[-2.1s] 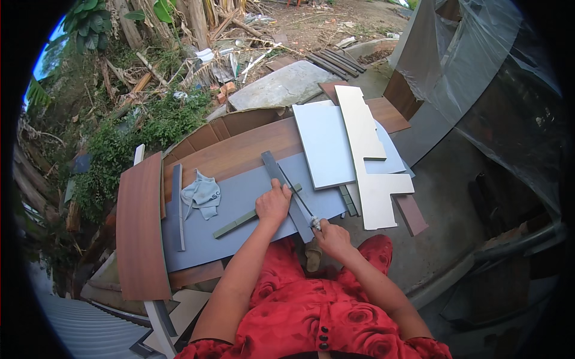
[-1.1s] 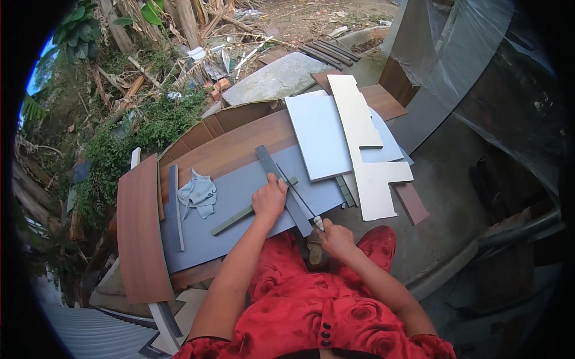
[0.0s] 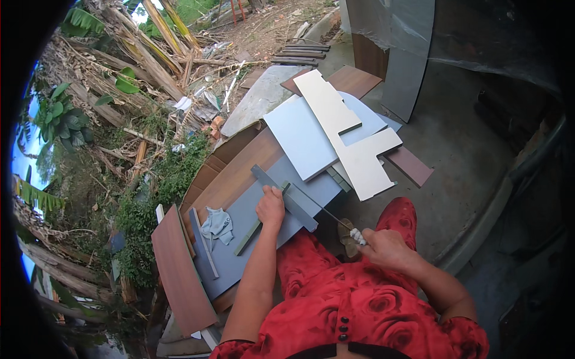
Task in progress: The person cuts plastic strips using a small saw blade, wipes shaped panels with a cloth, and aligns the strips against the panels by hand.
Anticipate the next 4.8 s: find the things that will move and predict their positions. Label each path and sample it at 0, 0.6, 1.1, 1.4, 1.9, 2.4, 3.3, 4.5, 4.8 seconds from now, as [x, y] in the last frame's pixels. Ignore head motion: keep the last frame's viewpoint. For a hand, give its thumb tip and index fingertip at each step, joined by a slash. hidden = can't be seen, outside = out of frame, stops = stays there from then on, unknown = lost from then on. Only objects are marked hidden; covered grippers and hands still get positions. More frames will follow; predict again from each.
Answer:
small saw blade with cloth-wrapped handle: [340, 222] [360, 228] [365, 225] [364, 224] [366, 223] [365, 217] [368, 214] [363, 221] [366, 225]
narrow grey-green strip: [255, 226] [262, 209] [269, 213] [271, 213] [276, 204] [269, 203] [234, 251] [228, 235] [231, 231]
left hand: [276, 188]/[269, 193] [267, 185]/[269, 193] [275, 185]/[276, 194] [275, 187]/[276, 196] [279, 192]/[278, 197] [269, 205]/[268, 208] [243, 243]/[235, 237] [231, 238]/[225, 235] [232, 244]/[232, 239]
right hand: [360, 246]/[368, 241] [371, 243]/[372, 248] [378, 238]/[375, 244] [378, 237]/[374, 243] [379, 237]/[377, 241] [383, 234]/[380, 239] [386, 230]/[382, 236] [377, 235]/[374, 239] [373, 240]/[373, 244]

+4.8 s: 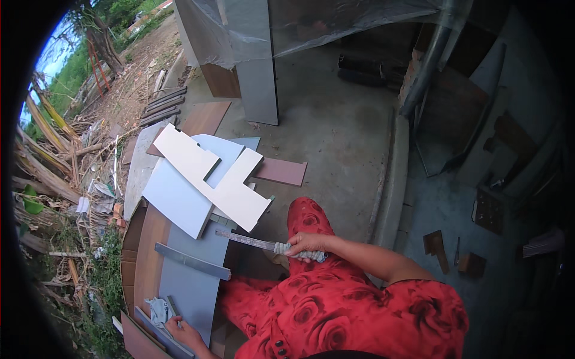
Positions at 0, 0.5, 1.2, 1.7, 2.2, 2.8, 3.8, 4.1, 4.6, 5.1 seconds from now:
small saw blade with cloth-wrapped handle: [271, 246] [254, 257] [220, 280] [212, 260] [180, 254] [198, 266] [195, 271] [196, 267] [193, 260] [192, 273]
narrow grey-green strip: [174, 314] [189, 334] stops
left hand: [182, 324]/[179, 320] [241, 316]/[235, 309] [246, 298]/[232, 289] [243, 300]/[229, 293] [337, 325]/[334, 326] [319, 340]/[313, 340] [343, 327]/[336, 328] [337, 322]/[331, 322] [336, 325]/[325, 323] [338, 323]/[333, 323]
right hand: [286, 255]/[289, 257] [287, 271]/[283, 270] [250, 285]/[249, 282] [245, 270]/[239, 266] [206, 258]/[205, 253] [218, 260]/[215, 259] [218, 268]/[209, 260] [220, 263]/[205, 256] [217, 256]/[202, 251] [216, 275]/[204, 267]

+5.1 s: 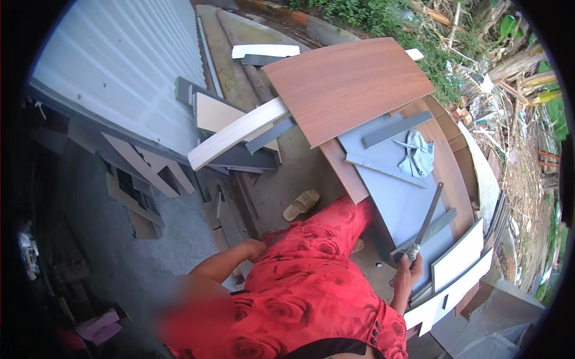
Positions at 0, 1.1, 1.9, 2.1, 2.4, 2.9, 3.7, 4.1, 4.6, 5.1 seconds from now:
small saw blade with cloth-wrapped handle: [420, 235] [400, 271] [402, 283] [401, 280] [402, 280] [422, 358] [454, 268] [453, 203] [450, 193] [447, 208]
wide dark grey strip: [428, 232] [428, 232] [428, 232] [432, 224] [433, 218] [426, 332] [420, 222] [391, 166] [357, 154] [355, 167]
light blue cloth: [418, 154] [418, 154] [418, 154] [418, 154] [418, 154] [418, 154] [418, 154] [418, 154] [418, 154] [428, 149]
left hand: [265, 263]/[266, 254] [293, 200]/[302, 190] [393, 235]/[404, 211] [397, 229]/[403, 212] [396, 219]/[400, 205] [407, 311]/[419, 305] [370, 233]/[382, 215] [345, 194]/[350, 171] [309, 183]/[314, 167] [307, 199]/[313, 179]
right hand: [404, 257]/[415, 247] [375, 282]/[379, 281] [375, 293]/[382, 292] [375, 294]/[381, 292] [375, 292]/[383, 290] [398, 354]/[402, 353] [433, 283]/[443, 276] [439, 221]/[449, 212] [435, 206]/[446, 196] [425, 160]/[430, 152]

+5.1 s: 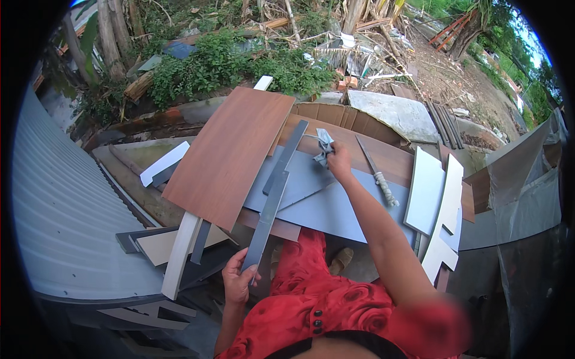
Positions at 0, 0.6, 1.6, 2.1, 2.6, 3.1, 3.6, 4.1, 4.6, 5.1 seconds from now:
small saw blade with cloth-wrapped handle: [376, 173] [376, 173] [376, 173] [376, 173] [376, 173] [376, 173] [373, 169] [344, 175] stops
wide dark grey strip: [267, 220] [436, 256] [433, 255] [327, 188] [310, 173] [314, 180] stops
light blue cloth: [324, 148] [471, 261] [405, 340] [394, 328] [419, 326] [448, 291] [447, 280] [386, 175] [389, 222] [393, 225]
left hand: [255, 266]/[250, 249] [404, 274]/[414, 253] [400, 264]/[407, 250] [304, 212]/[304, 196] [294, 201]/[289, 184] [367, 200]/[374, 185] [373, 185]/[368, 184] [343, 201]/[341, 196] stops
right hand: [330, 157]/[329, 147] [461, 270]/[474, 252] [406, 345]/[405, 343] [398, 329]/[401, 327] [420, 327]/[420, 327] [454, 294]/[454, 294] [454, 279]/[456, 274] [387, 175]/[388, 167] [385, 230]/[385, 218] [390, 231]/[390, 218]

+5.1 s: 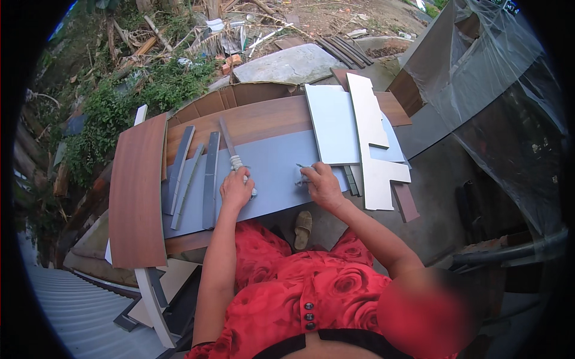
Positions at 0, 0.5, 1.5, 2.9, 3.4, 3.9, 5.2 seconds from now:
small saw blade with cloth-wrapped handle: [234, 158] [236, 159] [218, 170] stops
light blue cloth: [307, 179] [307, 186] [329, 222] [307, 216] [328, 232] [332, 232] [339, 229]
cream notched panel: [367, 144] [367, 144] [367, 144] [367, 144] [367, 144] [368, 144] [298, 167]
left hand: [250, 181]/[246, 175] [247, 182]/[243, 174] [223, 196]/[212, 186] [303, 246]/[300, 218] [339, 223]/[332, 209] [369, 192]/[364, 194] [243, 231]/[254, 216]
right hand: [313, 183]/[304, 171] [303, 198]/[300, 187] [329, 215]/[326, 212] [315, 205]/[312, 205] [336, 218]/[332, 216] [342, 218]/[334, 216] [347, 207]/[331, 213]

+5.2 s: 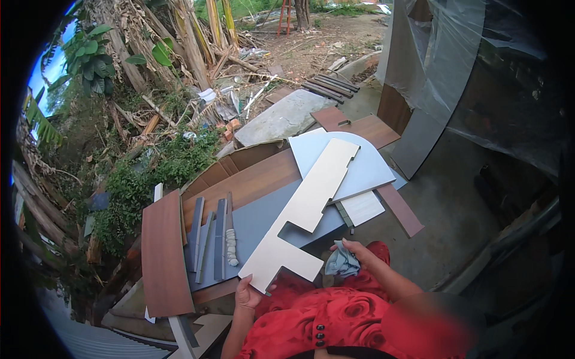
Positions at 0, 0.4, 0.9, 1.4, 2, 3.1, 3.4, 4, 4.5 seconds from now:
light blue cloth: [342, 261] [329, 269] [297, 288] [231, 243] [263, 206] [257, 231] [257, 284] [218, 265] [313, 174]
cream notched panel: [289, 215] [286, 217] [266, 228] [268, 229] [259, 226] [248, 228] [255, 222] [255, 225] [268, 219]
left hand: [251, 277]/[262, 264] [255, 273]/[262, 265] [213, 278]/[220, 264] [197, 274]/[213, 259] [206, 269]/[213, 257] [191, 263]/[207, 253] [196, 261]/[212, 250] [196, 265]/[209, 255] [211, 267]/[216, 253]
right hand: [343, 239]/[333, 249] [308, 260]/[307, 261] [277, 290]/[280, 286] [229, 252]/[229, 239] [263, 220]/[256, 208] [259, 231]/[253, 223] [262, 283]/[248, 284] [228, 268]/[212, 264] [319, 177]/[314, 172]

